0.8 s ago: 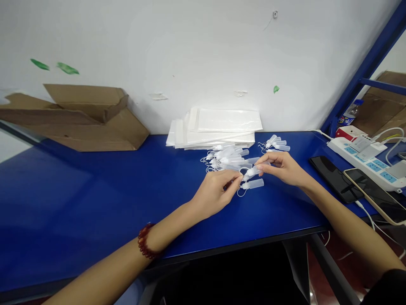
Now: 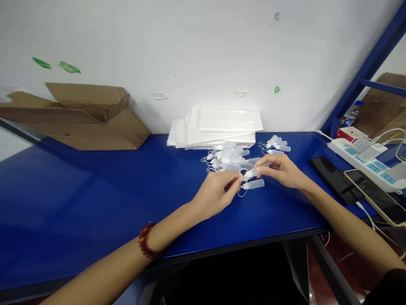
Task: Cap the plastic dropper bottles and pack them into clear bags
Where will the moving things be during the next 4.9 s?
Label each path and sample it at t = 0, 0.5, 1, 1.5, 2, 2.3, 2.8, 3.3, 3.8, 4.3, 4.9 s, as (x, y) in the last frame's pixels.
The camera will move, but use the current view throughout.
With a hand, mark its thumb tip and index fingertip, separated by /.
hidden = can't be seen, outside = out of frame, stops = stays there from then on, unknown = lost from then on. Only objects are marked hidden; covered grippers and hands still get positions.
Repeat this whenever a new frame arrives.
translucent dropper bottle with white cap: (282, 149) (282, 149) (282, 149) (276, 153) (265, 155) (260, 167) (261, 168) (262, 169) stops
left hand: (241, 178)/(240, 190) (247, 181)/(247, 185) (241, 178)/(235, 193) (243, 177)/(228, 195) (242, 173)/(236, 188) (235, 166)/(237, 177) (238, 168)/(238, 172) (243, 174)/(245, 178) (244, 174)/(247, 179) stops
right hand: (255, 171)/(253, 171) (259, 166)/(256, 167) (276, 151)/(272, 147) (273, 156)/(272, 152) (264, 159)/(262, 153) (260, 173)/(256, 165) (260, 176)/(255, 167) (258, 178)/(254, 169) stops

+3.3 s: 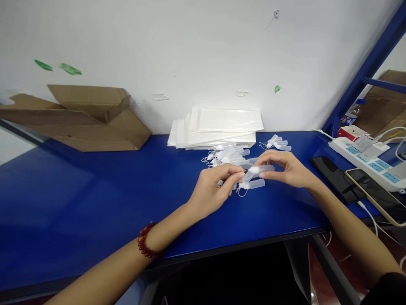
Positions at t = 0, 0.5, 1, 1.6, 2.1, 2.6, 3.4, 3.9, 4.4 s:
left hand: (243, 173)/(245, 178) (244, 174)/(247, 179) (245, 175)/(247, 180) (245, 175)/(247, 181) (246, 178)/(248, 184) (246, 180)/(248, 186) (246, 180)/(246, 189) (249, 181)/(249, 187) (246, 176)/(248, 183)
right hand: (258, 177)/(254, 169) (259, 177)/(256, 169) (259, 178)/(256, 171) (259, 179)/(256, 171) (258, 180)/(255, 173) (255, 182)/(255, 177) (252, 183)/(256, 179) (252, 180)/(255, 177) (253, 177)/(255, 171)

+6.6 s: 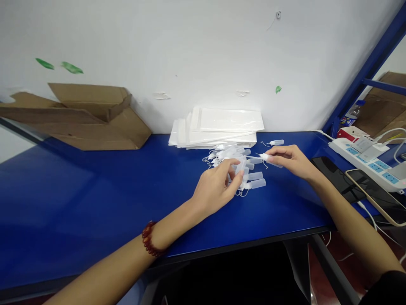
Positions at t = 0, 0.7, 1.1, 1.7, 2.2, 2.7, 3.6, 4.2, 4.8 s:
translucent dropper bottle with white cap: (271, 159) (262, 169) (261, 171) (260, 173) (259, 176) (258, 178) (260, 175) (260, 182) (262, 178)
left hand: (240, 172)/(240, 165) (244, 172)/(245, 177) (249, 171)/(246, 179) (250, 173)/(245, 182) (250, 177)/(243, 186) (251, 179)/(244, 189) (252, 176)/(246, 187) (253, 182)/(246, 197) (253, 181)/(251, 189)
right hand: (266, 158)/(262, 160) (261, 165)/(257, 169) (260, 168)/(257, 171) (259, 169)/(255, 172) (256, 171)/(247, 170) (256, 175)/(250, 173) (258, 171)/(253, 173) (259, 177)/(253, 181) (257, 171)/(257, 175)

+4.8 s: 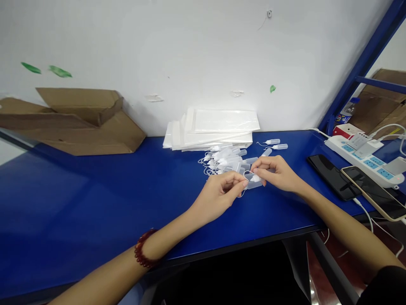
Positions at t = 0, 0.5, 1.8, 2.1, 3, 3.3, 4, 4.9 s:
translucent dropper bottle with white cap: (258, 178) (249, 170) (249, 170) (249, 170) hidden hidden hidden hidden
translucent dropper bottle with white cap: (280, 147) (280, 147) (260, 158) (258, 159) (256, 164) (256, 169) stops
left hand: (249, 182)/(247, 189) (242, 181)/(239, 187) (233, 167)/(237, 165) (237, 170)/(238, 179) (241, 168)/(236, 182) (241, 170)/(236, 185) (241, 170)/(235, 185) (238, 167)/(238, 177)
right hand: (252, 171)/(252, 175) (280, 151)/(276, 146) (257, 163)/(255, 156) (257, 166)/(255, 158) (255, 172)/(253, 165) (253, 176)/(252, 169) (250, 177)/(250, 171) (249, 176)/(249, 169)

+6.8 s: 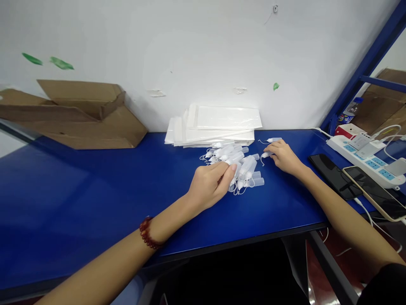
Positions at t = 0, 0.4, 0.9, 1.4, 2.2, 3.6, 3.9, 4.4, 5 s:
translucent dropper bottle with white cap: (268, 154) (272, 146) (259, 157) (256, 161) (256, 162) (255, 163) (254, 165) (252, 169) (253, 163)
left hand: (235, 167)/(227, 184) (235, 166)/(232, 178) (239, 170)/(240, 173) (237, 164)/(235, 173) (240, 167)/(238, 174) (242, 167)/(240, 177) (242, 169)/(237, 180) (242, 172)/(238, 182) (241, 167)/(238, 173)
right hand: (272, 154)/(262, 153) (272, 150)/(264, 144) (259, 160)/(250, 155) (258, 163)/(247, 161) (259, 163)/(247, 161) (259, 163)/(247, 162) (260, 165)/(245, 165) (259, 167)/(245, 167) (258, 163)/(247, 161)

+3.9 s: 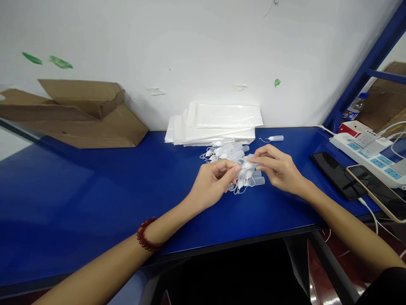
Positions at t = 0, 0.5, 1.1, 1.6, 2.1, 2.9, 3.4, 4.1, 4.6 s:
translucent dropper bottle with white cap: (276, 138) (276, 138) (276, 138) (276, 138) (275, 139) (279, 143) (250, 161) (254, 168) (256, 167)
left hand: (242, 168)/(237, 179) (242, 171)/(238, 181) (241, 166)/(238, 172) (234, 165)/(232, 169) (227, 164)/(230, 171) (228, 164)/(231, 171) (232, 162)/(237, 162) (240, 168)/(243, 171) (241, 169)/(245, 172)
right hand: (260, 164)/(245, 164) (259, 166)/(245, 166) (259, 162)/(247, 160) (273, 148)/(273, 135) (274, 146)/(272, 138) (283, 146)/(272, 141) (258, 162)/(251, 156) (257, 168)/(248, 165) (256, 169)/(247, 165)

